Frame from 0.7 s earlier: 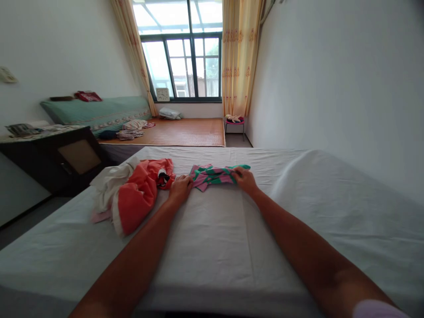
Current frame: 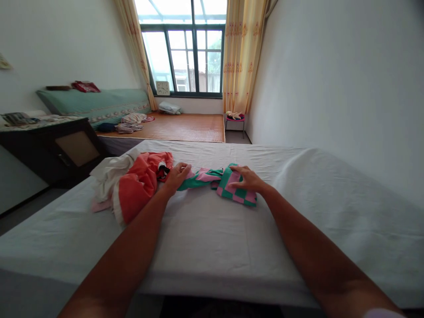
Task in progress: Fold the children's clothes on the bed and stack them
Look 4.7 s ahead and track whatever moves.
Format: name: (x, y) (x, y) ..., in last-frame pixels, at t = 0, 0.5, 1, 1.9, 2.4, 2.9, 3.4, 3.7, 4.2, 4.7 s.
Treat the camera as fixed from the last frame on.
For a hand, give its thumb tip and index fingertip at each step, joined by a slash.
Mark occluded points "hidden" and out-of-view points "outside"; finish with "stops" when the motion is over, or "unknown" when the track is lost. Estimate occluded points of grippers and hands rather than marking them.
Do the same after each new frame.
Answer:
green and pink striped shirt: (220, 181) (229, 164) (237, 165) (230, 191) (231, 192) (230, 191) (229, 192) (230, 190) (234, 193) (240, 198)
left hand: (192, 170)/(190, 170) (181, 158)/(180, 158) (206, 143)/(203, 137) (192, 185)/(194, 186) (192, 180)/(194, 181) (194, 175)/(197, 171) (197, 176)/(199, 175) (195, 176)/(198, 173) (203, 216)/(213, 207) (193, 248)/(201, 246)
right hand: (233, 179)/(232, 171) (281, 148)/(275, 148) (279, 158)/(280, 146) (270, 171)/(269, 175) (280, 171)/(278, 172) (262, 167)/(261, 168) (247, 170)/(248, 170) (258, 160)/(257, 158) (285, 218)/(271, 206) (313, 219)/(303, 221)

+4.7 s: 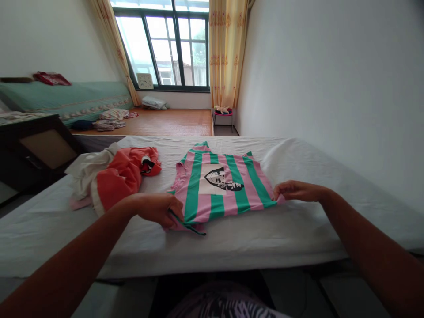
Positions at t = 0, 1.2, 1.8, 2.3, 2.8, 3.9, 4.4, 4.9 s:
green and pink striped shirt: (220, 184) (220, 175) (218, 175) (219, 177) (215, 177) (219, 177) (222, 176) (223, 173)
left hand: (175, 231)/(184, 229) (175, 192)/(182, 187) (190, 168)/(190, 162) (189, 167)/(192, 167) (181, 172)/(183, 176) (186, 172)/(192, 173) (199, 149)/(197, 148) (198, 142)/(198, 135)
right hand: (282, 196)/(276, 200) (267, 187)/(268, 189) (232, 180)/(236, 181) (217, 167)/(218, 163) (209, 177)/(204, 171) (251, 153)/(253, 154) (251, 154)/(251, 155) (255, 148)/(253, 147)

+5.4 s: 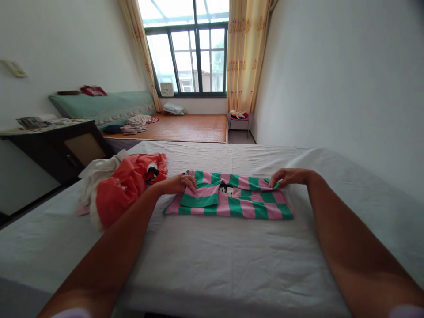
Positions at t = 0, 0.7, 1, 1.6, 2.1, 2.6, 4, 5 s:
green and pink striped shirt: (229, 194) (228, 196) (228, 196) (227, 198) (228, 196) (230, 196) (230, 195) (195, 196)
left hand: (191, 193)/(197, 194) (183, 197)/(191, 196) (187, 193)/(192, 195) (192, 176)/(194, 166) (207, 190)/(212, 181) (208, 191)/(213, 182) (204, 190)/(209, 185) (189, 179)/(188, 166)
right hand: (279, 189)/(273, 188) (253, 178)/(253, 179) (254, 176)/(251, 175) (222, 182)/(215, 175) (213, 202)/(208, 188) (247, 189)/(242, 182) (263, 187)/(269, 185) (202, 173)/(201, 173)

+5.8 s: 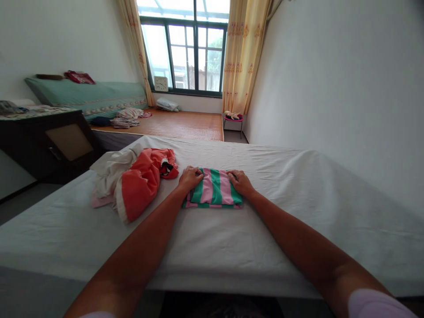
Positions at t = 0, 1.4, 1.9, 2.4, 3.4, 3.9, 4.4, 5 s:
green and pink striped shirt: (215, 189) (216, 188) (272, 183) (320, 179) stops
coral T-shirt with lettered sleeves: (144, 179) (144, 179) (144, 179) (144, 179) (223, 171) (224, 170) (226, 170) (222, 168)
left hand: (203, 176)/(201, 175) (213, 206)/(216, 206) (210, 175)/(211, 171) (211, 177)/(212, 172) (234, 158)/(233, 161) (210, 189)/(211, 177) (192, 182)/(200, 179) (194, 159)/(195, 161)
right hand: (229, 175)/(225, 174) (224, 182)/(223, 180) unknown

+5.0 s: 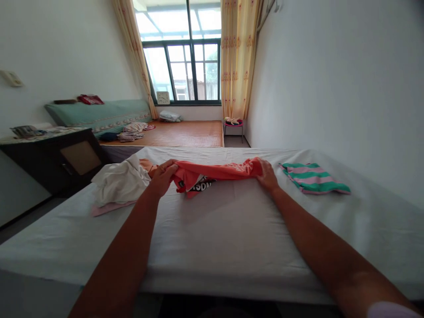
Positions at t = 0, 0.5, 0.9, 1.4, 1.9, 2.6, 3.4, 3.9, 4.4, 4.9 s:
coral T-shirt with lettered sleeves: (212, 173) (202, 186) (216, 166) (222, 171) (224, 171) (222, 194) (218, 193) stops
left hand: (179, 167)/(181, 168) (172, 174)/(175, 174) unknown
right hand: (257, 174)/(257, 159) (254, 176)/(252, 172) (284, 139)/(282, 135) (257, 171)/(256, 169) (266, 174)/(261, 173) (271, 172)/(271, 176) (267, 173)/(267, 170) (261, 177)/(258, 172) (267, 183)/(267, 182) (267, 184)/(267, 183)

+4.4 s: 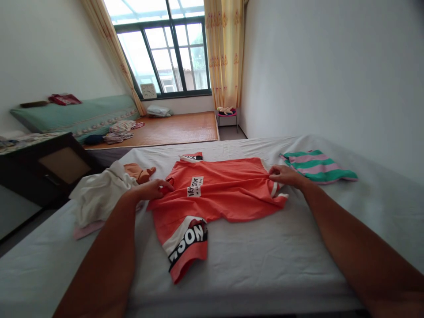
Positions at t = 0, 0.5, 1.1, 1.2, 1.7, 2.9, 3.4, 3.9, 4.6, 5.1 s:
coral T-shirt with lettered sleeves: (215, 191) (215, 192) (213, 193) (214, 192) (214, 193) (212, 211) (216, 189) (214, 194) (214, 192) (219, 192)
left hand: (162, 195)/(173, 192) (173, 177)/(175, 173) (167, 181)/(171, 180) (172, 181)/(176, 179) (154, 262)/(174, 245) (142, 246)/(151, 243) (166, 194)/(170, 185) (156, 214)/(164, 208) (197, 196)/(202, 190) (157, 210)/(161, 200)
right hand: (270, 178)/(269, 177) (270, 179)/(270, 179) (268, 178)/(269, 178) (269, 174)/(270, 174) (273, 190)/(275, 194) (301, 221)/(296, 218) (272, 180)/(269, 169) (289, 206)/(284, 205) (230, 193)/(225, 193) (206, 211)/(197, 204)

